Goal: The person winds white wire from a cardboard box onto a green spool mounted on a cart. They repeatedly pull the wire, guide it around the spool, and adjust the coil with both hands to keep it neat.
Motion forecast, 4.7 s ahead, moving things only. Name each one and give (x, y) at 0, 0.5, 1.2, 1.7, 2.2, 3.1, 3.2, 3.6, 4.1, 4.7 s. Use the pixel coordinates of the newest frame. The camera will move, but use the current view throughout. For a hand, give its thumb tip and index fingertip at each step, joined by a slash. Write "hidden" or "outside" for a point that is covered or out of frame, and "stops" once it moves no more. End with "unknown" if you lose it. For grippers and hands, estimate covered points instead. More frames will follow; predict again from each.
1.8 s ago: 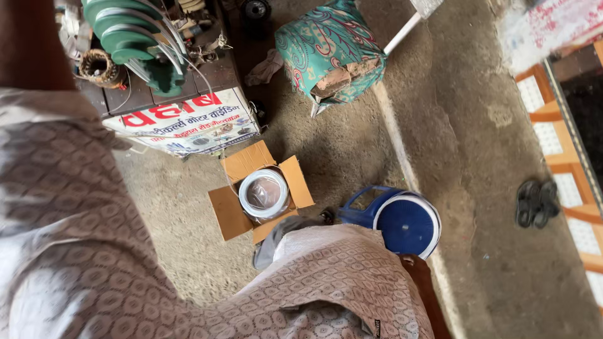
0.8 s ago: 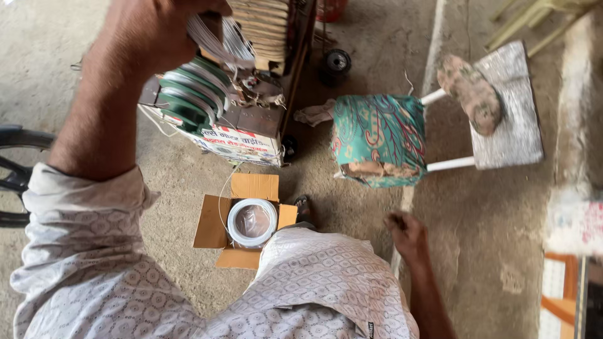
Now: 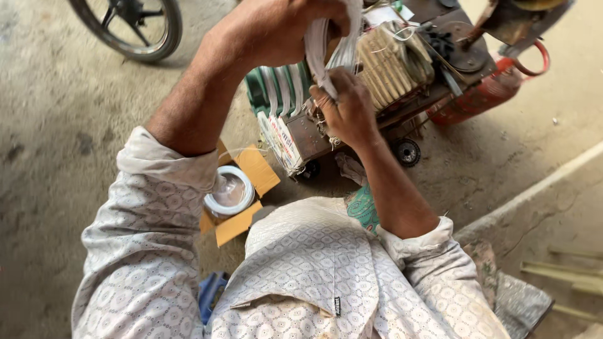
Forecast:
large coil of white wire: (333, 42) (329, 35) (316, 27) (329, 23) (319, 20) (319, 48) stops
green stepped winding spool: (279, 89) (279, 89) (279, 89) (279, 89) (283, 80) (279, 87) (277, 88) (257, 96) (271, 84) (283, 82)
dark-handled pliers: hidden (405, 43) (405, 43) (405, 43) (405, 43) (405, 43) (405, 43) (405, 43) (408, 39) (345, 134)
left hand: (323, 45)/(339, 30) (312, 33)/outside (322, 28)/outside (317, 29)/outside (282, 121)/(271, 107) (283, 122)/(282, 120) (281, 123)/(281, 122) (268, 128)/(270, 124) (280, 118)/(279, 114) (288, 113)/(286, 106)
right hand: (314, 89)/(322, 87) (317, 94)/(324, 80) (325, 97)/(333, 78) (323, 90)/(333, 81) (318, 79)/(326, 64) (337, 116)/(348, 97) (335, 127)/(343, 121) (404, 78)/(413, 79) (397, 70)/(416, 59) (349, 159)/(350, 153)

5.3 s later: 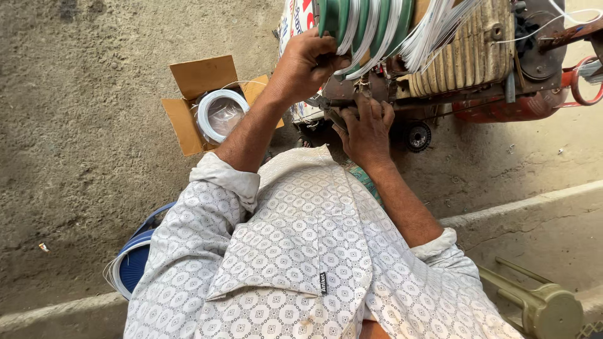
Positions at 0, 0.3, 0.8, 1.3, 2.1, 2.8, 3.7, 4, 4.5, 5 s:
green stepped winding spool: (363, 26) (364, 26) (344, 26) (330, 26) (344, 25) (355, 27) (353, 30) (355, 30) (352, 30) (345, 34)
dark-handled pliers: (336, 116) (328, 114) (333, 155) (388, 116) (326, 93) (334, 89) (337, 79) (338, 78) (339, 84) hidden
left hand: (347, 63)/(340, 57) (348, 64)/(343, 58) (333, 68)/(333, 62) (326, 69)/(327, 63) (331, 74)/(330, 70) (336, 81)/(338, 74) (323, 70)/(333, 73) (326, 72)/(331, 69) (319, 74)/(315, 74) (315, 71)/(318, 72)
right hand: (335, 128)/(345, 114) (327, 132)/(347, 129) (335, 169)/(340, 164) (370, 119)/(378, 120) (307, 96)/(323, 87) (333, 95)/(336, 88) (328, 97)/(333, 76) (328, 99)/(334, 78) (330, 93)/(336, 91) (370, 71)/(442, 47)

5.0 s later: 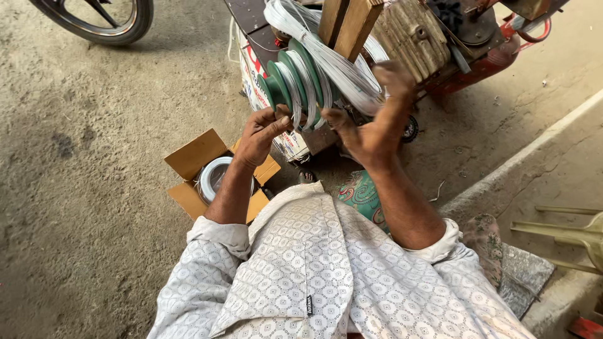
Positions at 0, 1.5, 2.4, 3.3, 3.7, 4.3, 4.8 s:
large coil of white wire: (330, 58) (337, 62) (336, 55) (335, 54) (332, 61) (337, 77) (338, 71)
green stepped winding spool: (298, 85) (291, 86) (286, 93) (286, 93) (284, 89) stops
left hand: (286, 122)/(290, 121) (290, 128)/(292, 111) (292, 126)/(295, 118) (286, 126)/(281, 126) (263, 133)/(255, 120) (282, 138)/(265, 119) (294, 136)/(272, 126)
right hand: (329, 112)/(378, 72) (312, 115)/(342, 90) (307, 128)/(337, 105) (308, 124)/(336, 97) (309, 126)/(339, 93) (322, 151)/(341, 96) (316, 158)/(334, 102)

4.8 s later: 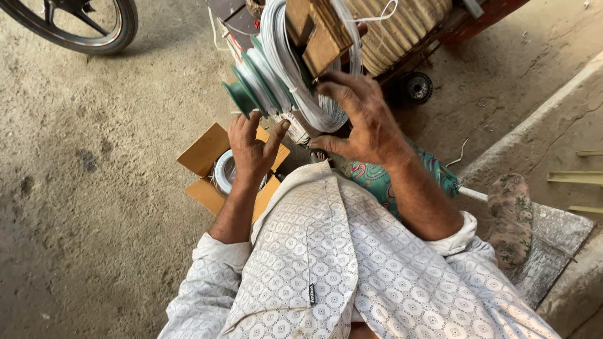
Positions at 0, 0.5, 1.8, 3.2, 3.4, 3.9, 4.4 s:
large coil of white wire: (309, 58) (330, 64) stops
green stepped winding spool: (259, 83) (251, 92) stops
short piece of white wire: hidden hidden hidden (410, 37) (472, 17) (411, 117) (343, 148)
left hand: (289, 126)/(265, 118) (275, 137)/(255, 124) (265, 216)/(258, 212) (279, 182)/(275, 176) (293, 175)/(288, 168) (376, 149)/(367, 128) (336, 153)/(334, 150)
right hand: (309, 149)/(319, 87) (395, 93)/(395, 93) (283, 4)/outside outside (471, 31)/(484, 43) (427, 124)/(446, 132) (345, 153)/(340, 142)

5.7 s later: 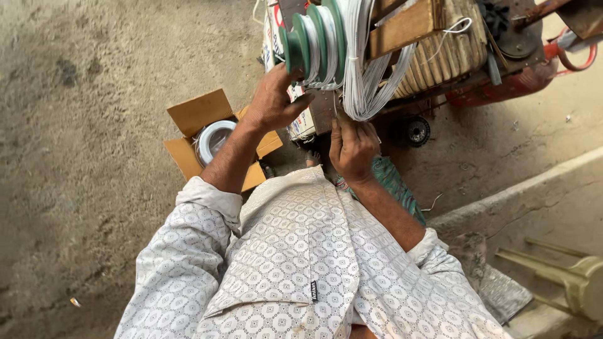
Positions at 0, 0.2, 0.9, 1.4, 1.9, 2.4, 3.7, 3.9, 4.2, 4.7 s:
short piece of white wire: (335, 105) (335, 108) (337, 106) (332, 105) (330, 105) (333, 105) (338, 108) (334, 108) (334, 106) (323, 111)
left hand: (309, 97)/(306, 67) (311, 98)/(308, 80) (307, 94)/(316, 82) (321, 98)/(312, 89) (326, 101)/(317, 86) (326, 103)/(322, 86) (323, 102)/(324, 92) (327, 104)/(326, 93) (328, 104)/(328, 86) (322, 100)/(319, 78)
right hand: (335, 122)/(338, 110) (335, 122)/(339, 109) (337, 113)/(338, 102) (331, 116)/(333, 103) (329, 119)/(331, 102) (335, 119)/(336, 107) (339, 116)/(339, 108) (333, 116)/(335, 105) (335, 115)/(335, 106) (318, 124)/(321, 114)

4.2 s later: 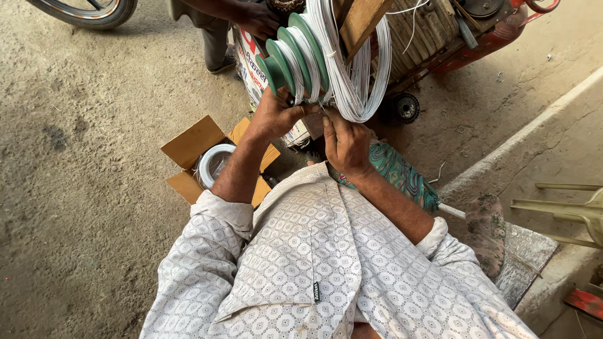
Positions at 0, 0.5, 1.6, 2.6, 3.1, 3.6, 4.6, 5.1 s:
green stepped winding spool: (292, 62) (288, 61) (274, 72) (290, 69) stops
dark-handled pliers: hidden hidden hidden (371, 122) (340, 153) (320, 133) (314, 117) (310, 114)
short piece of white wire: (323, 111) (315, 119) (331, 157) (293, 125) (301, 135) (299, 131) (307, 139) (304, 140)
left hand: (317, 110)/(313, 93) (310, 109)/(302, 88) (287, 125)/(273, 105) (289, 127)/(286, 123) (296, 124)/(296, 125) (299, 122)/(298, 125) (303, 123)/(302, 124) (293, 122)/(292, 121)
right hand: (327, 120)/(325, 111) (313, 133)/(314, 123) (361, 109)/(361, 111) (363, 137)/(364, 135) (342, 167)/(334, 153) (319, 148)/(312, 145) (329, 137)/(330, 117) (324, 133)/(323, 108)

